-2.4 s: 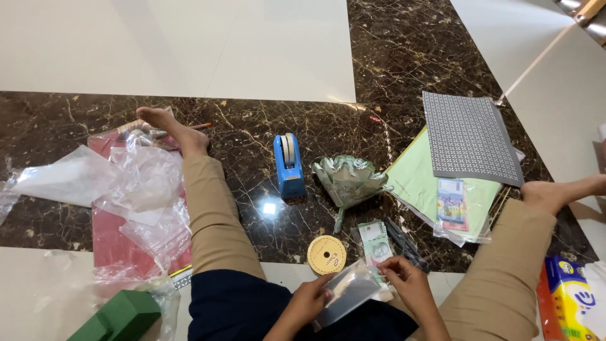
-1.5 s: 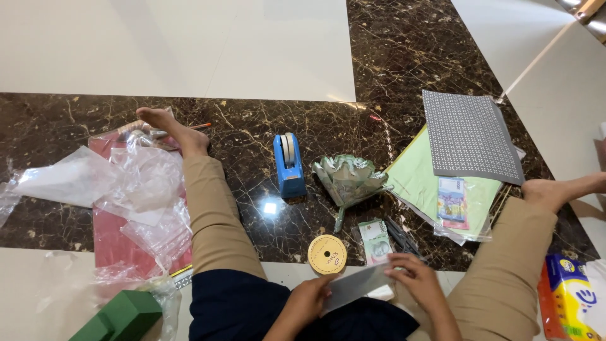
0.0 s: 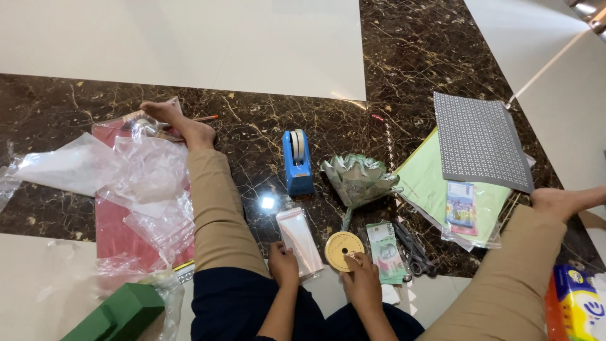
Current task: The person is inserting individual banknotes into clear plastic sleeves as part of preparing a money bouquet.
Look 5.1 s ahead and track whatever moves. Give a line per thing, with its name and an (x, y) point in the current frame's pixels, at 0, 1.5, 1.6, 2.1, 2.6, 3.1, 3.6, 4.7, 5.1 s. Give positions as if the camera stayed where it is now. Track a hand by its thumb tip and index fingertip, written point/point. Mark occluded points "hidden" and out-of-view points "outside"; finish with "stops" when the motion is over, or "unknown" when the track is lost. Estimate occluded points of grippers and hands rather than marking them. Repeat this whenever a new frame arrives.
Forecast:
yellow ribbon spool: (345, 251) (361, 258) stops
green 20000 banknote: (385, 252) (371, 269) (367, 270) (394, 272) (375, 270) (411, 278) (386, 285) (398, 302) (405, 298)
clear plastic sleeve: hidden (338, 296) (344, 306) (315, 282) (329, 277) (312, 273) (304, 272) (314, 282) (312, 284)
left hand: (287, 250)/(285, 245) (343, 287)/(346, 260) (350, 297)/(358, 272) (310, 264)/(302, 249) (358, 285)/(353, 290) (333, 271)/(315, 265) (333, 269)/(318, 270) (342, 281)/(328, 280) (342, 282)/(330, 283)
right hand: (343, 273)/(345, 257) (387, 276)/(379, 269) (400, 271)/(376, 270) (408, 276)/(407, 273) (379, 280)/(386, 281) (413, 302)/(420, 278) (388, 319)/(400, 288) outside/(405, 313) (422, 331)/(414, 306)

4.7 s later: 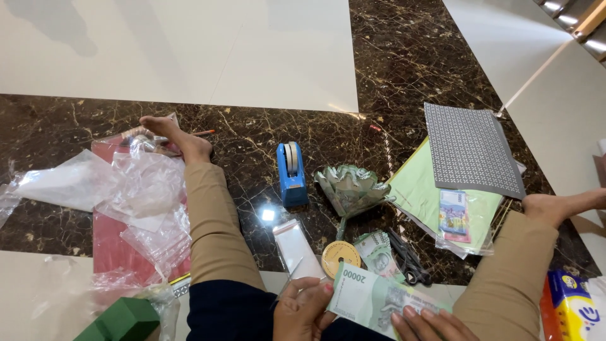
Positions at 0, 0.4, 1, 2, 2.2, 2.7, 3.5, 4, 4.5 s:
green 20000 banknote: (386, 305) (394, 301) (398, 298) (390, 307) (380, 305) (371, 304) (347, 296) (345, 304) (342, 306)
clear plastic sleeve: (305, 287) (303, 289) (307, 294) (313, 285) (305, 286) (300, 286) (337, 300) stops
left hand: (332, 285)/(319, 285) (332, 286)/(321, 287) (330, 283)/(320, 284) (341, 287)/(330, 274) (333, 287)/(319, 268) (334, 291)/(321, 270) (362, 306)/(331, 280) (326, 288)/(313, 255) (324, 288)/(320, 266)
right hand: outside/(395, 317) (413, 334)/(404, 309) outside/(411, 305) outside/(398, 322) (411, 321)/(424, 275) (395, 323)/(400, 308) (371, 318)/(380, 301) (362, 327)/(368, 312) (359, 327)/(363, 315)

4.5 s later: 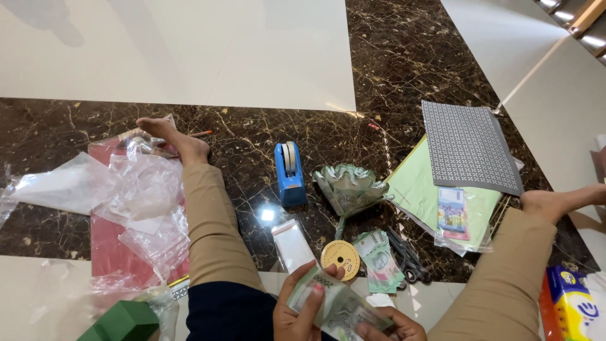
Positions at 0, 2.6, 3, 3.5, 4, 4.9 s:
green 20000 banknote: (339, 306) (361, 310) (365, 287) (329, 263) (343, 267) (343, 267)
clear plastic sleeve: (333, 303) (357, 310) (365, 287) (331, 259) (342, 263) (342, 263)
green 20000 banknote: hidden hidden hidden (380, 261) (386, 256) (392, 246)
clear plastic sleeve: hidden hidden hidden hidden (293, 250) (271, 212)
left hand: (320, 288)/(316, 267) (321, 302)/(324, 292) (330, 299)/(329, 288) (316, 282)/(311, 278) (294, 251)/(281, 243) (269, 219)/(267, 221)
right hand: (356, 326)/(360, 314) (441, 298)/(432, 285) (348, 320)/(337, 299) (394, 268)/(406, 256) (401, 267)/(405, 267) (401, 267)/(401, 257)

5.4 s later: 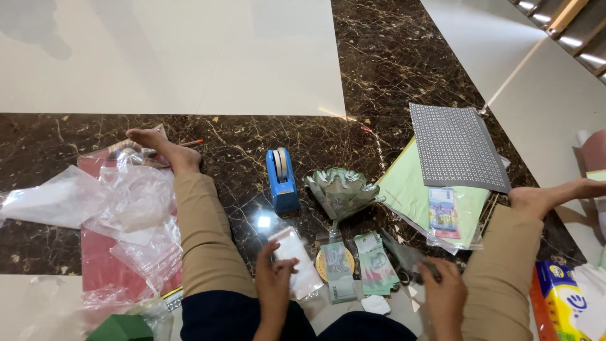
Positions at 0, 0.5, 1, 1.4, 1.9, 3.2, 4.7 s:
green 20000 banknote: (407, 256) (392, 263) (386, 263) (368, 277) (365, 288) (340, 283) (322, 285)
clear plastic sleeve: (276, 242) (320, 280) (325, 287) (333, 292) (341, 297) (328, 291) (320, 284)
left hand: (291, 262)/(278, 244) (326, 279)/(318, 249) (328, 283)/(323, 252) (331, 287)/(331, 259) (331, 290)/(332, 260) (315, 270)/(296, 250) (307, 268)/(304, 251)
right hand: (420, 268)/(428, 260) (405, 278)/(408, 264) (398, 275)/(401, 260) (390, 281)/(387, 269) (388, 291)/(380, 280) (352, 289)/(353, 286) (337, 296)/(339, 290)

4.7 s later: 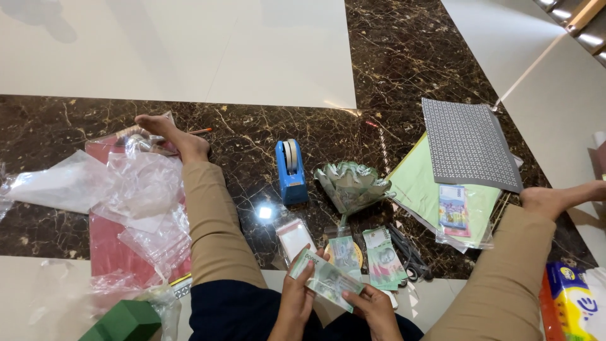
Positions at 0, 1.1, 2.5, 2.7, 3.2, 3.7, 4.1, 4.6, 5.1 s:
green 20000 banknote: (328, 279) (322, 274) (330, 275) (331, 274) (332, 275) (358, 275) (359, 272) (356, 270) (353, 263)
clear plastic sleeve: (326, 278) (322, 274) (330, 275) (331, 274) (332, 275) (354, 275) (359, 272) (357, 266) (352, 259)
left hand: (314, 262)/(310, 245) (321, 265)/(318, 249) (319, 263)/(320, 249) (321, 264)/(322, 251) (325, 264)/(325, 252) (325, 271)/(321, 266) (344, 287)/(336, 281) (331, 294)/(330, 283) (297, 259)/(284, 257)
right hand: (343, 291)/(344, 285) (346, 291)/(349, 292) (357, 285)/(357, 284) (358, 286)/(359, 277) (357, 289)/(358, 280) (409, 266)/(398, 258) (354, 280)/(355, 274) (363, 272)/(370, 265) (384, 269)/(404, 256)

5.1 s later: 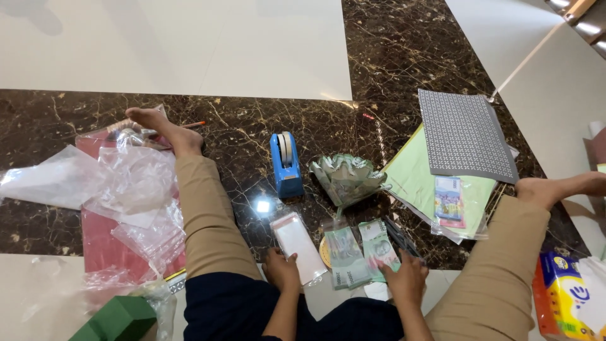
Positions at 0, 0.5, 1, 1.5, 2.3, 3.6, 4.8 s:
green 20000 banknote: (380, 247) (383, 247) (395, 237) (393, 257) (488, 274) (372, 270) (362, 282)
clear plastic sleeve: hidden (294, 245) (290, 244) (293, 242) (295, 247) (321, 295) (338, 291)
left hand: (294, 254)/(281, 252) (278, 255)/(280, 251) (290, 251)/(283, 252) (297, 253)/(300, 236) (319, 262)/(321, 262) (339, 282)/(339, 281) (340, 271)/(325, 249)
right hand: (381, 263)/(401, 250) (402, 259)/(404, 260) (403, 261)/(401, 247) (405, 268)/(409, 255) (499, 287)/(505, 291) (413, 276)/(400, 262) (373, 283)/(372, 272)

